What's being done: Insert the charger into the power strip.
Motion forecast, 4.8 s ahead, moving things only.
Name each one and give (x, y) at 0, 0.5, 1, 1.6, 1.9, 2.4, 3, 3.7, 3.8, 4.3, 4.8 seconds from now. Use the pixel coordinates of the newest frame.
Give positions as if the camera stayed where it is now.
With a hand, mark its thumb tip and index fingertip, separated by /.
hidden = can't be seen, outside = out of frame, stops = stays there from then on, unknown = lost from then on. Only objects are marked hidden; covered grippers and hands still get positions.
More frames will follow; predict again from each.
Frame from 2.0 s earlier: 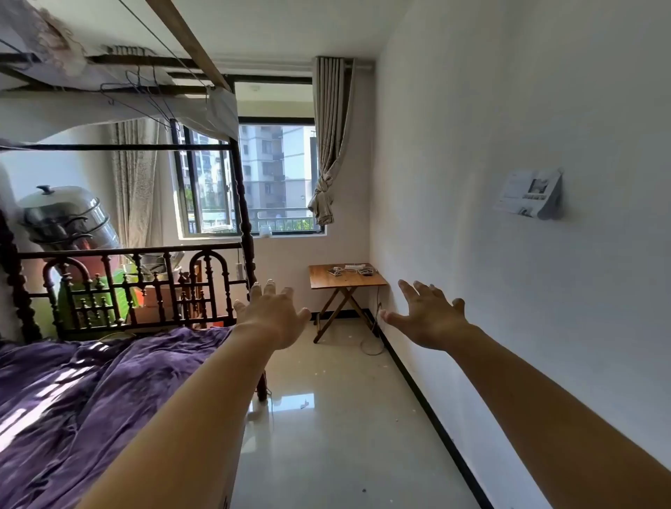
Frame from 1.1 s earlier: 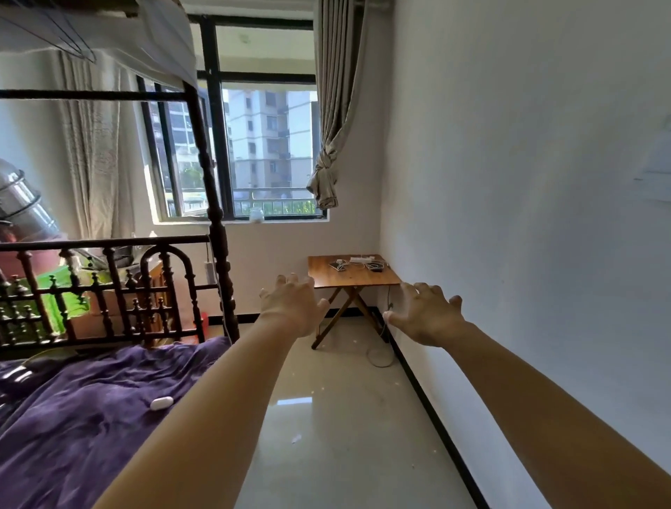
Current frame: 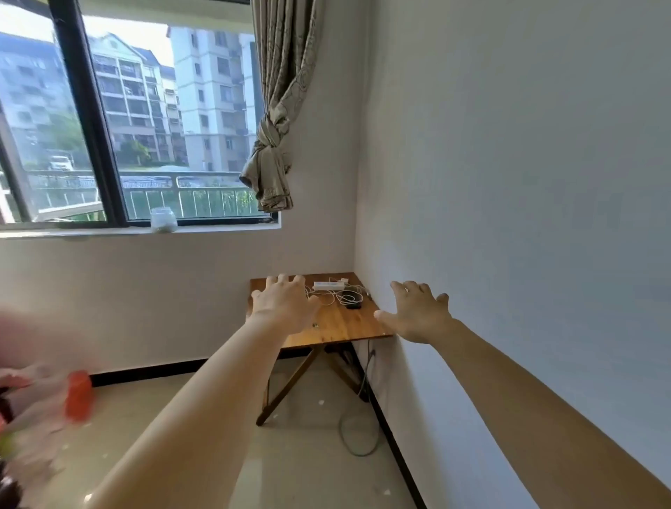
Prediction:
left hand: (312, 296)/(301, 280) (317, 249)/(310, 244) (333, 244)/(328, 241) (328, 256)/(324, 254) (325, 270)/(322, 268) (325, 285)/(323, 281) stops
right hand: (377, 308)/(393, 282) (353, 255)/(365, 243) (357, 249)/(365, 242) (347, 259)/(353, 256) (342, 273)/(348, 271) (340, 278)/(344, 274) (338, 273)/(343, 273) (337, 276)/(340, 281) (336, 276)/(339, 280) (333, 274)/(337, 276) (330, 275)/(333, 277)

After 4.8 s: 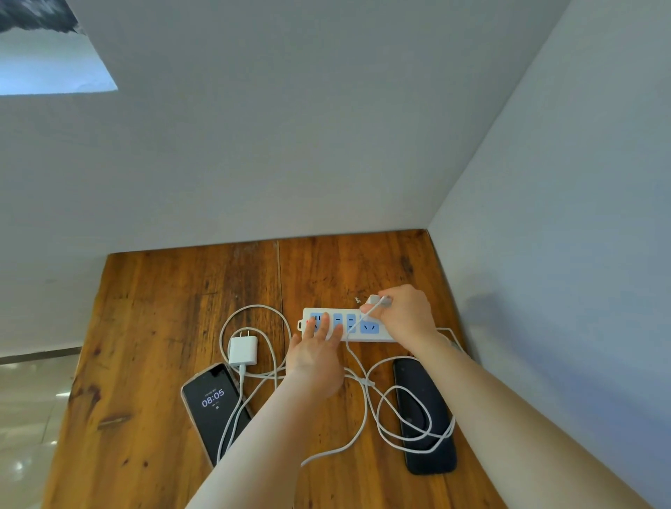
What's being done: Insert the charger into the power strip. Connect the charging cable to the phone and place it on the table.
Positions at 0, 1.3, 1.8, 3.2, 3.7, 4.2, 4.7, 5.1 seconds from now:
black phone: (424, 416) (424, 416) (424, 416) (424, 416) (424, 416) (422, 410) (423, 406) (459, 471)
white charging cable: (408, 408) (408, 408) (408, 408) (398, 492) outside outside outside outside
left hand: (333, 361)/(340, 315) (338, 367)/(340, 316) (346, 366)/(331, 322) outside outside/(381, 503) (431, 443)/(378, 406) (441, 438)/(402, 415) (474, 491)/(444, 467)
right hand: (362, 304)/(374, 305) (364, 317)/(365, 302) (380, 324)/(390, 295) (494, 459)/(511, 433) (481, 498)/outside outside outside outside

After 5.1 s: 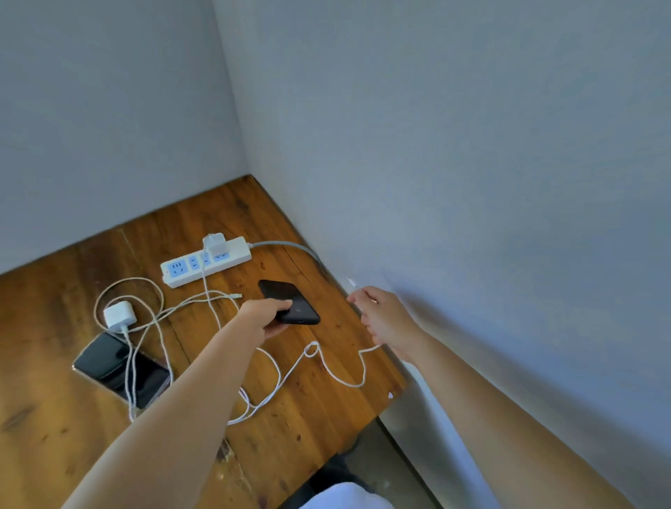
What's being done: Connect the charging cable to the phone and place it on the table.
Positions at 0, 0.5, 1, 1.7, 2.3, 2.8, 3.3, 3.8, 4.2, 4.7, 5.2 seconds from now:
black phone: (289, 302) (252, 277) (245, 262) (245, 255) (241, 259) (237, 253) (250, 269) (247, 263) (247, 261) (223, 267) (185, 319)
white charging cable: (308, 355) (281, 374) (273, 384) (274, 384) (272, 384) (269, 384) (270, 382) (271, 381) (270, 379) (262, 372) (239, 383)
left hand: (294, 304)/(282, 306) (253, 286)/(248, 287) (245, 276)/(239, 280) (248, 270)/(240, 273) (247, 273)/(235, 275) (247, 271)/(234, 272) (248, 281)/(254, 287) (245, 279)/(246, 278) (241, 277)/(241, 277) (217, 285)/(220, 283) (179, 337)/(184, 333)
right hand: (356, 292)/(345, 303) (301, 278)/(298, 304) (286, 294)/(287, 325) (290, 284)/(288, 314) (287, 282)/(279, 310) (279, 282)/(272, 308) (284, 292)/(280, 318) (283, 294)/(280, 322) (279, 302)/(279, 323) (286, 332)/(286, 334) (260, 399)/(241, 369)

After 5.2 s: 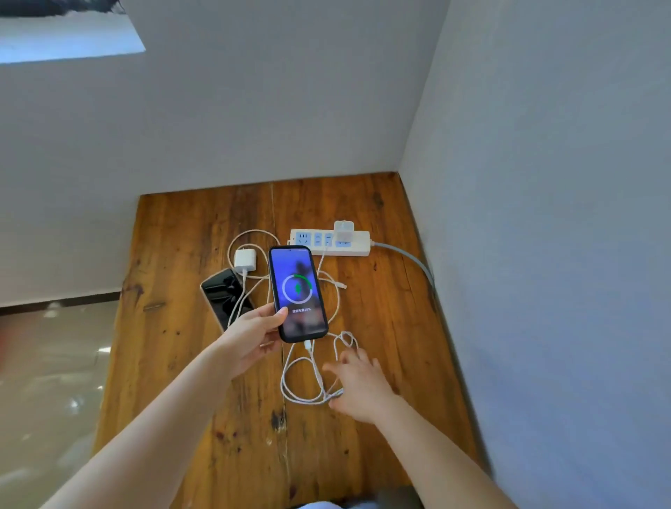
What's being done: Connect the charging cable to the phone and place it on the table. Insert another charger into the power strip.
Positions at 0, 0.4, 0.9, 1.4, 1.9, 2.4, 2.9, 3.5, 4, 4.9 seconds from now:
white charger plug: (244, 259) (244, 259) (244, 259) (244, 259) (244, 259) (244, 257) (285, 233) (310, 230) (310, 228) (299, 230)
black phone: (298, 293) (300, 308) (385, 330) (389, 331) (378, 322) stops
white charging cable: (318, 373) (355, 356) (427, 352) stops
white charging cable: (260, 278) (260, 278) (260, 278) (260, 278) (260, 278) (260, 278) (269, 280) (297, 278) (299, 278) (301, 283)
left hand: (289, 309)/(293, 306) (289, 327)/(297, 320) (378, 343)/(376, 339) (359, 337)/(357, 335) (239, 308)/(239, 294) (258, 306)/(241, 277) (264, 301)/(253, 272) (300, 276)/(296, 239) stops
right hand: (329, 398)/(323, 360) (357, 381)/(355, 365) (428, 388)/(426, 361) (403, 355)/(406, 345) (287, 303)/(286, 292) (236, 262)/(234, 246) (273, 235)/(288, 217) (299, 215)/(314, 225) (299, 211)/(313, 224) (283, 225)/(300, 222)

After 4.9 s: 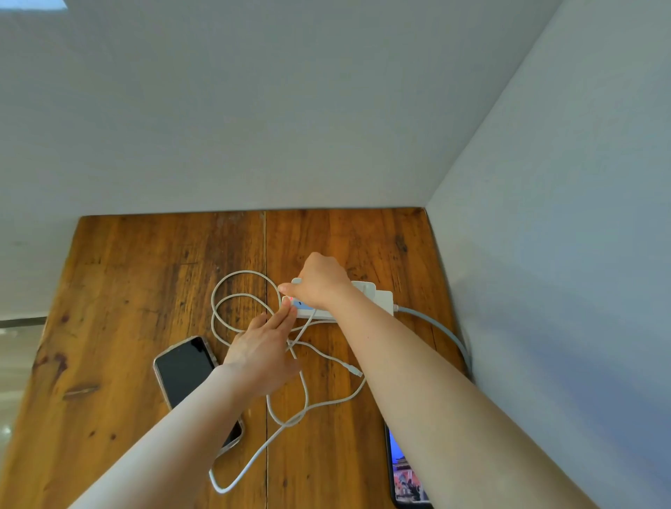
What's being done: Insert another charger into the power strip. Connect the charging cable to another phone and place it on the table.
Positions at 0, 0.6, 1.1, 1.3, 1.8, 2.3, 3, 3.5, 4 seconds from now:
phone in clear case: (196, 388) (196, 388) (196, 388) (196, 388) (196, 388) (196, 388) (199, 390) (200, 389) (156, 432)
white charging cable: (297, 359) (294, 367) (291, 371) (287, 371) (274, 364) (273, 436) (314, 457) (338, 459) outside
left hand: (303, 355)/(297, 300) (273, 342)/(280, 331) (280, 352)/(278, 338) (266, 364)/(266, 347) (255, 361)/(255, 354) (269, 474)/(274, 499) (232, 422)/(167, 433) (218, 419)/(186, 414) (126, 497)/(131, 464)
right hand: (279, 282)/(301, 275) (314, 289)/(313, 282) (313, 360)/(318, 365) (312, 364)/(323, 344) (296, 366)/(296, 356) (286, 394)/(277, 407) (328, 463)/(315, 467) (352, 469)/(340, 473) outside

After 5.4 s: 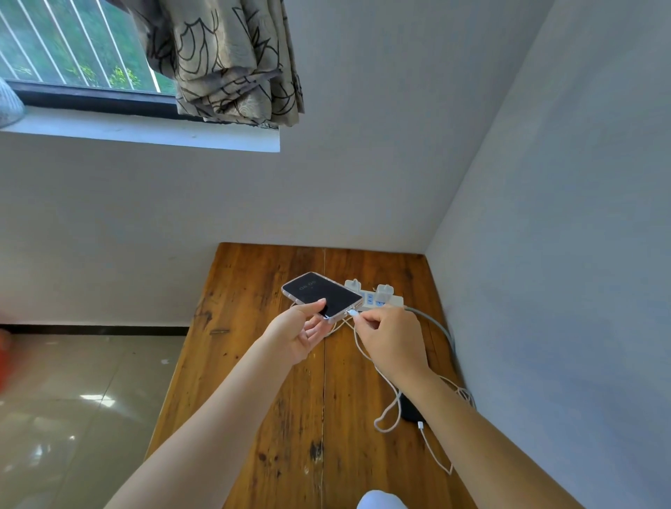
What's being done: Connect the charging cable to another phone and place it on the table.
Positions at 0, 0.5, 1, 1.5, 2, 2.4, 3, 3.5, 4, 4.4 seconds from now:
phone in clear case: (322, 296) (322, 295) (331, 297) (330, 298) (329, 298) (328, 300) (325, 300) (321, 299) (317, 301) (302, 309)
white charging cable: (380, 369) (387, 388) (369, 381) (369, 381) (369, 380) (368, 380) (367, 379) (364, 378) (362, 378) (358, 380)
left hand: (328, 306)/(313, 307) (328, 307)/(315, 305) (323, 316)/(328, 306) (320, 319)/(325, 307) (320, 319)/(325, 308) (318, 321)/(324, 310) (316, 321)/(321, 310) (313, 320)/(318, 310) (310, 321)/(314, 312) (300, 330)/(301, 321)
right hand: (355, 314)/(355, 316) (349, 317)/(351, 321) (348, 344)/(343, 345) (347, 345)/(344, 344) (347, 345)/(343, 345) (345, 347)/(341, 351) (342, 346)/(339, 353) (338, 345)/(337, 352) (336, 356)/(336, 358) (339, 375)/(339, 376)

